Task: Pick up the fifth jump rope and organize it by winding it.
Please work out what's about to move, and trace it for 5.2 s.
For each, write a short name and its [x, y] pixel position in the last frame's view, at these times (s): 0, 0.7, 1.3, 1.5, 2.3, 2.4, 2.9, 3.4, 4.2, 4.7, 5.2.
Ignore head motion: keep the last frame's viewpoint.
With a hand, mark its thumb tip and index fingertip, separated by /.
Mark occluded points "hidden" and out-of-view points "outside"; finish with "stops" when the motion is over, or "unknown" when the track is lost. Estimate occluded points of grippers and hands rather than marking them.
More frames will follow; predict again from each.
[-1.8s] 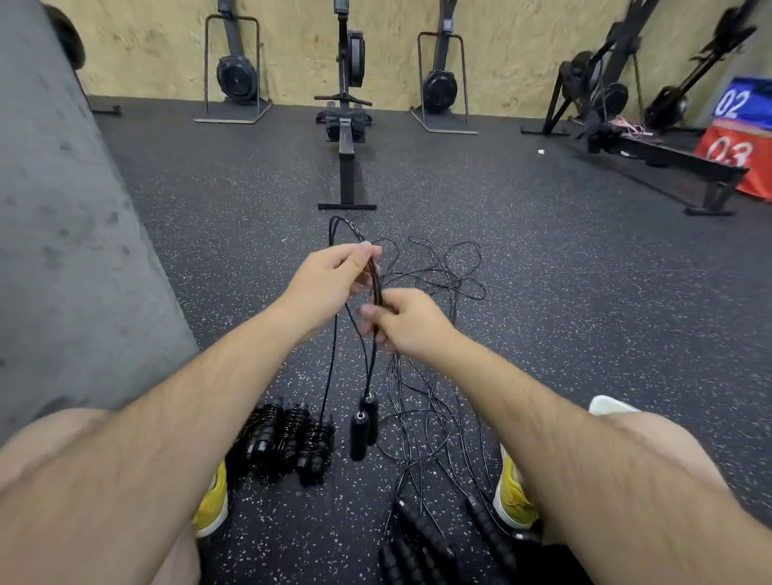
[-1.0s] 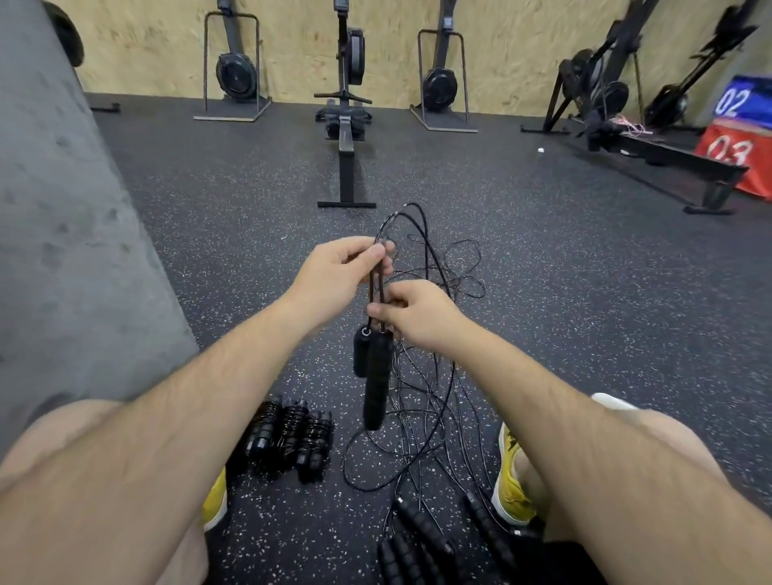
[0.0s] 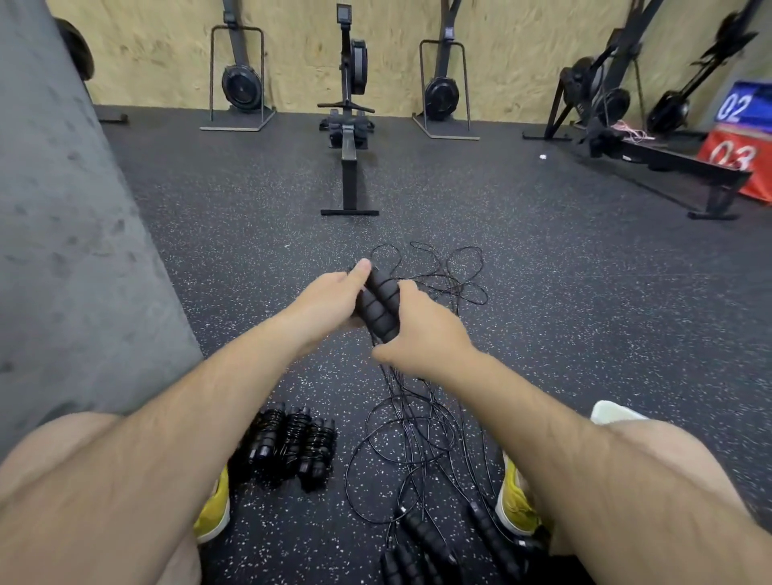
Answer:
black jump rope with foam handles: [379, 306] [376, 278] [357, 282] [355, 271] [368, 284] [368, 285] [372, 296] [381, 254] [396, 303] [372, 276] [398, 317]
left hand: [367, 261]/[374, 302] [359, 304]/[351, 268] [354, 318]/[353, 250] [348, 303]/[348, 238] [371, 309]/[366, 263] [368, 311]/[366, 268] [361, 314]/[370, 273] [385, 282]/[374, 236] [372, 322]/[389, 280] [340, 300]/[346, 262] [366, 336]/[397, 299]
right hand: [378, 348]/[394, 305] [383, 322]/[441, 256] [366, 314]/[371, 327] [401, 271]/[402, 283] [388, 290]/[410, 293] [389, 292]/[411, 297] [418, 279]/[409, 281] [397, 287]/[389, 297] [418, 271]/[416, 276] [382, 306]/[398, 323] [409, 282]/[409, 293]

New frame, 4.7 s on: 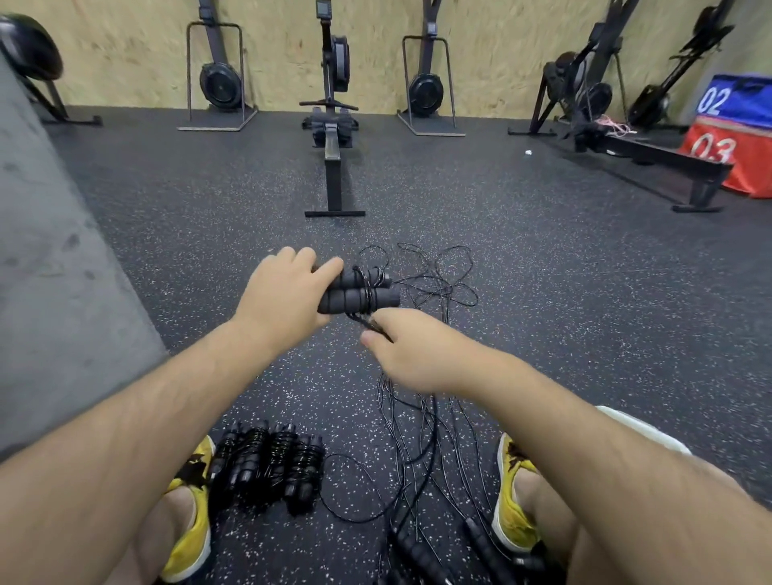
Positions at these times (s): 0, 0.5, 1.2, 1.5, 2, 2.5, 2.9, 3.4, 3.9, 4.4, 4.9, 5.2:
black jump rope with foam handles: [352, 293] [381, 339] [346, 334] [393, 356] [382, 307] [350, 321] [394, 350] [360, 292] [409, 354] [360, 293] [389, 353] [396, 391]
left hand: [319, 319]/[324, 277] [346, 361]/[379, 319] [317, 355]/[338, 314] [356, 368]/[378, 325] [359, 339]/[364, 283] [322, 343]/[328, 305] [360, 367]/[380, 307] [321, 313]/[325, 265] [384, 377]/[392, 328] [328, 318]/[322, 275] [348, 376]/[358, 339] [355, 411]/[373, 373]
right hand: [363, 329]/[381, 347] [392, 300]/[393, 312] [363, 344]/[372, 355] [388, 307]/[391, 316] [364, 336]/[357, 358] [364, 335]/[371, 349] [391, 294]/[389, 308] [345, 361]/[351, 387] [392, 290]/[395, 300] [339, 371]/[354, 376] [372, 333]/[372, 328] [359, 353]/[361, 344]

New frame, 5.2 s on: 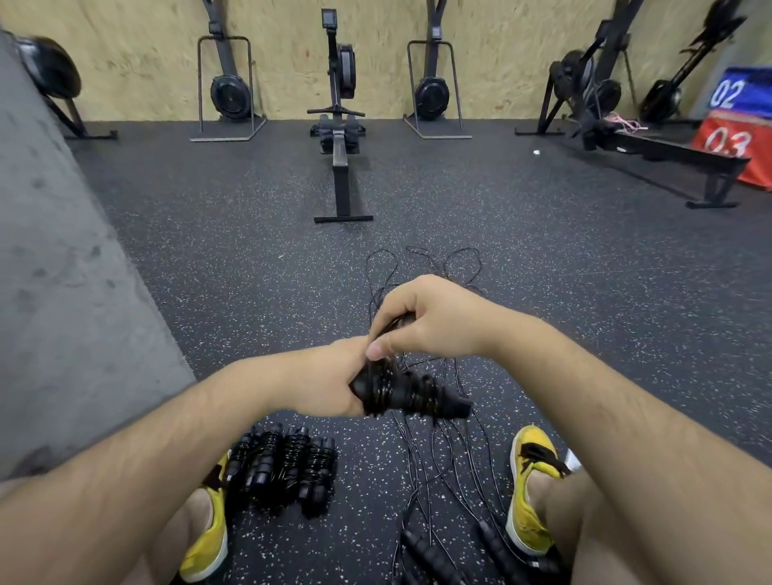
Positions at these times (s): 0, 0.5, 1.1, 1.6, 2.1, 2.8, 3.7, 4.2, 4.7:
black jump rope with foam handles: [405, 392] [398, 261] [359, 255] [362, 255] [361, 258] [379, 272] [360, 249] [361, 253] [335, 273]
left hand: [366, 412]/[383, 375] [392, 339]/[383, 267] [349, 261]/[385, 277] [342, 261]/[365, 261] [352, 300]/[357, 268] [368, 313]/[371, 277] [358, 297]/[348, 259] [361, 303]/[354, 275] [341, 282]/[317, 267]
right hand: [369, 355]/[370, 346] [387, 290]/[377, 296] [385, 281]/[388, 276] [373, 281]/[374, 258] [389, 286]/[372, 272] [390, 303]/[383, 298] [376, 287]/[379, 274] [391, 282]/[390, 264] [362, 294]/[368, 291]

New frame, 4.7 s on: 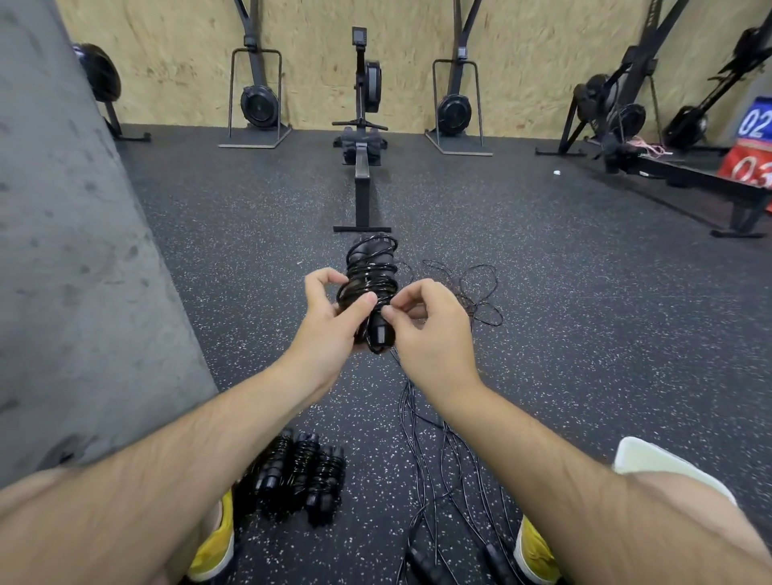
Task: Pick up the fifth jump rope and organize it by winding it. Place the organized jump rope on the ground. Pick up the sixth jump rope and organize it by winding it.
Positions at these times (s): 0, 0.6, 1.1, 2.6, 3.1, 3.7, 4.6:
black jump rope with foam handles: [370, 289] [311, 387] [306, 439] [307, 466] stops
black jump rope with foam handles: [425, 567] [425, 567] [425, 567] [425, 567] [425, 567] [425, 567] outside
left hand: [369, 296]/[347, 280] [320, 403]/[317, 395] [304, 459]/[294, 453] [400, 444]/[410, 447] [401, 392]/[413, 397] [403, 440]/[408, 436] [412, 573]/[403, 575]
right hand: [389, 309]/[395, 306] [323, 399]/[329, 386] [308, 466]/[313, 450] [408, 448]/[400, 443] [413, 397]/[404, 388] [417, 451]/[410, 440] [417, 570]/[433, 556]

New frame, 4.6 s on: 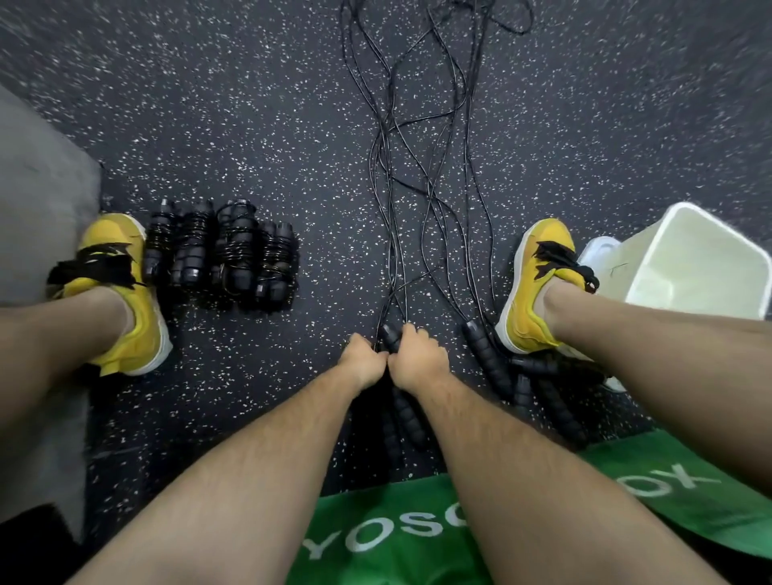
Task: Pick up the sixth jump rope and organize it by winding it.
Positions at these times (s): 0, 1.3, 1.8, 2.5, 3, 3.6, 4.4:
black jump rope with foam handles: [397, 384] [26, 31] [203, 94] [225, 107] [122, 120] [236, 143] outside

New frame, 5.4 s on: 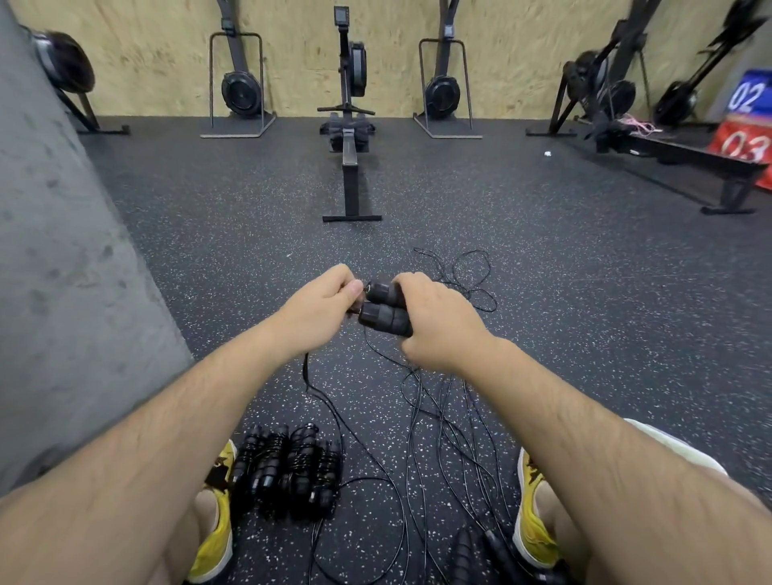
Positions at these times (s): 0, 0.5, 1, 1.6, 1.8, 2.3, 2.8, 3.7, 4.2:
black jump rope with foam handles: [392, 310] [382, 324] [380, 259] [363, 279] [367, 295] [371, 298] [387, 324] [389, 355] [355, 299]
left hand: [359, 282]/[351, 302] [378, 351]/[383, 272] [347, 290]/[348, 250] [358, 320]/[352, 257] [342, 324]/[347, 266] [380, 324]/[361, 257] [390, 356]/[379, 310] [394, 389]/[390, 331] [363, 329]/[340, 285]
right hand: [406, 335]/[398, 295] [400, 334]/[398, 294] [395, 307]/[446, 262] [383, 302]/[387, 322] [396, 276]/[407, 306] [396, 293]/[412, 301] [421, 285]/[411, 295] [418, 297]/[414, 304] [388, 361]/[392, 368]

